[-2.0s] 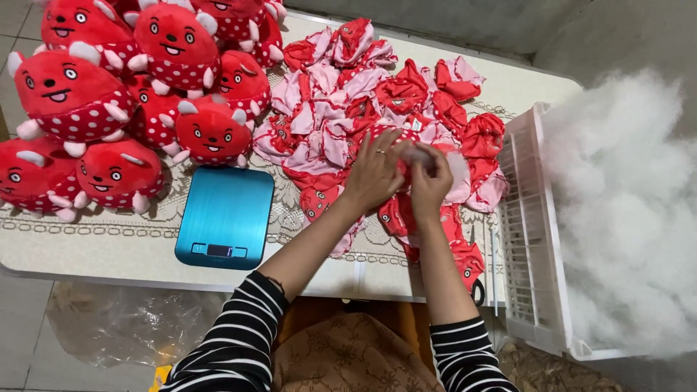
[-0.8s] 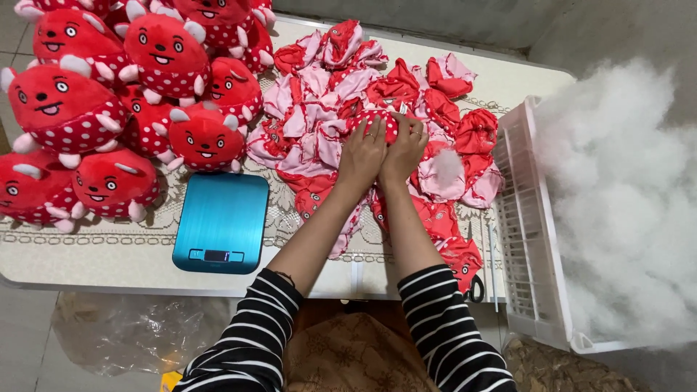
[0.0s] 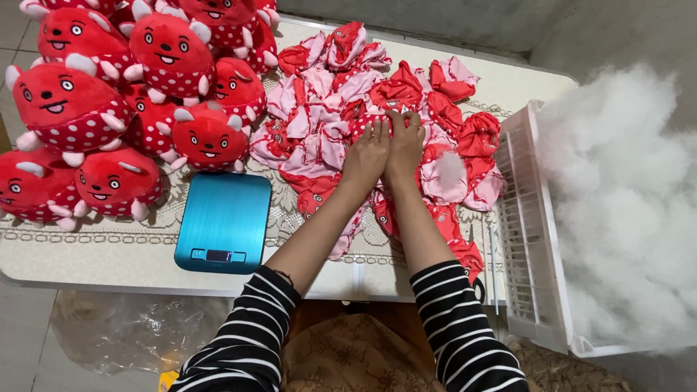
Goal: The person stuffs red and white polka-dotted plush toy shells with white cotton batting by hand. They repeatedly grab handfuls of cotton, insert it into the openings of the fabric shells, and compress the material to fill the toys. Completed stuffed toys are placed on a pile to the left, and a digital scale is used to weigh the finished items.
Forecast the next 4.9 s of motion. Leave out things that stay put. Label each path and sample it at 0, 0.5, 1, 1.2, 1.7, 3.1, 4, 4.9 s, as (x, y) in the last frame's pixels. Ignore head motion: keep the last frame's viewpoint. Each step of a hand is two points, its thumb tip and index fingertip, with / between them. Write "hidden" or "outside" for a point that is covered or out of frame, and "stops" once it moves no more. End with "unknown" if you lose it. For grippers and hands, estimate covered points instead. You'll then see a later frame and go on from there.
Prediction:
white cotton wad: (450, 168) (450, 168) (450, 168) (450, 168) (450, 168) hidden (441, 149) (449, 161)
left hand: (379, 142)/(386, 121) (373, 133)/(378, 113) (373, 136)/(378, 118) (373, 137)/(377, 119) (372, 143)/(377, 118) (394, 132)/(407, 112) (388, 142)/(385, 112) (383, 143)/(386, 115)
right hand: (382, 125)/(387, 111) (383, 138)/(385, 121) (382, 151)/(387, 121) (382, 144)/(384, 131) (382, 167)/(397, 126) (405, 138)/(403, 133) (416, 155)/(433, 143) (385, 161)/(385, 149)

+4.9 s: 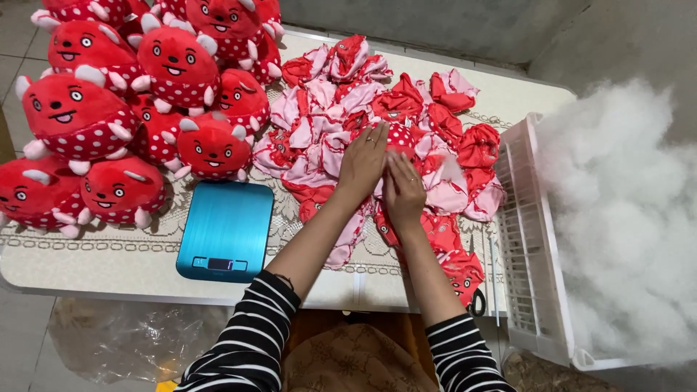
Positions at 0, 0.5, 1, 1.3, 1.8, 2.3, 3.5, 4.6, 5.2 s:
white cotton wad: (449, 171) (449, 171) (449, 171) (449, 171) (449, 171) (449, 171) (418, 160) hidden hidden
left hand: (384, 152)/(388, 125) (383, 151)/(383, 126) (384, 156)/(387, 129) (378, 146)/(380, 122) (378, 153)/(385, 132) (377, 152)/(381, 130) (391, 164)/(397, 128) (385, 152)/(385, 127) (376, 140)/(377, 125)
right hand: (387, 170)/(386, 158) (391, 145)/(395, 138) (391, 154)/(389, 120) (388, 157)/(387, 134) (385, 143)/(388, 121) (382, 149)/(393, 124) (418, 170)/(420, 152) (387, 156)/(391, 124) (385, 156)/(393, 128)

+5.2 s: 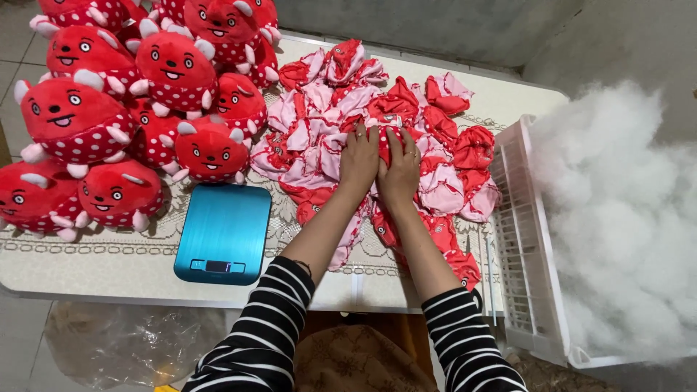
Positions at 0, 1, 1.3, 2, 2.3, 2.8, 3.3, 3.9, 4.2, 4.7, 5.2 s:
left hand: (372, 141)/(373, 127) (376, 141)/(382, 119) (390, 168)/(395, 134) (382, 146)/(378, 151) (384, 144)/(400, 127) (381, 144)/(384, 140) (371, 149)/(379, 141) (365, 148)/(377, 136) (372, 145)/(376, 143) (370, 147)/(378, 141) (376, 152)/(384, 138)
right hand: (381, 158)/(388, 130) (381, 173)/(385, 133) (397, 163)/(394, 138) (379, 155)/(385, 128) (382, 177)/(389, 147) (387, 163)/(387, 129) (384, 167)/(379, 140) (389, 162)/(383, 145) (383, 163)/(379, 131) (369, 176)/(381, 150) (374, 181)/(381, 157)

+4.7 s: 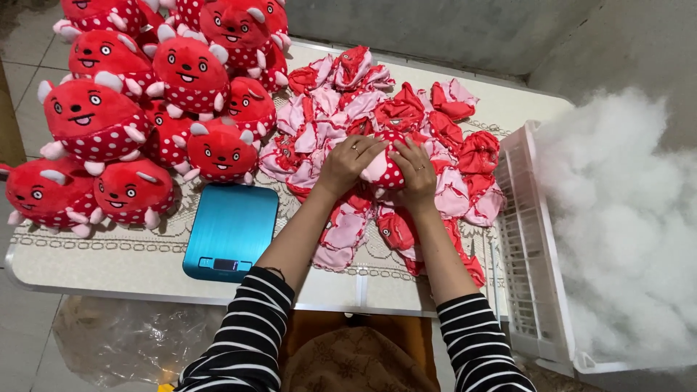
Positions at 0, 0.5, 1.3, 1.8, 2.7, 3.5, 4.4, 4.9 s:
red polka-dot plush toy: (384, 162) (391, 153) (390, 154) (387, 154) (377, 148) (381, 157) (381, 150) (384, 141)
left hand: (375, 149)/(384, 143) (381, 154)/(389, 140) (388, 157)/(395, 142) (380, 145)/(383, 141) (390, 159)/(391, 155) (368, 174)/(391, 130) (383, 152)/(376, 153) (378, 145)/(387, 137)
right hand: (374, 177)/(386, 152) (379, 182)/(386, 159) (389, 165)/(391, 154) (365, 178)/(375, 157) (393, 169)/(397, 157) (378, 175)/(391, 151) (391, 167)/(386, 143) (376, 157)/(386, 149)

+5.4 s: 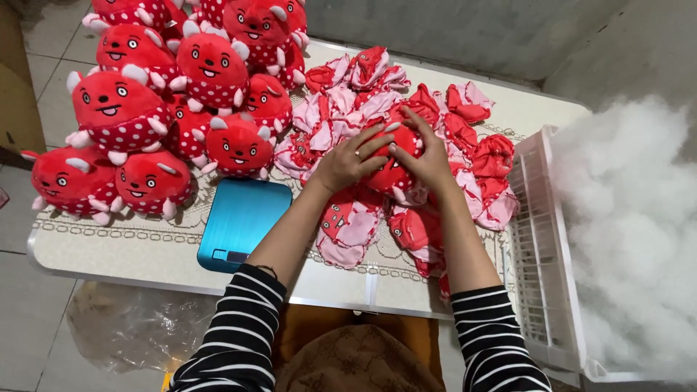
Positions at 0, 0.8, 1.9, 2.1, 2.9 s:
red polka-dot plush toy: (392, 159) (386, 153) (230, 200) (234, 199) (229, 207)
left hand: (384, 160)/(385, 157) (372, 161)/(376, 154) (210, 214)/(227, 195) (217, 201)/(231, 188) (213, 212)/(228, 199)
right hand: (389, 150)/(405, 106) (389, 169)/(383, 159) (263, 209)/(243, 201) (267, 206)/(249, 199) (255, 217)/(233, 212)

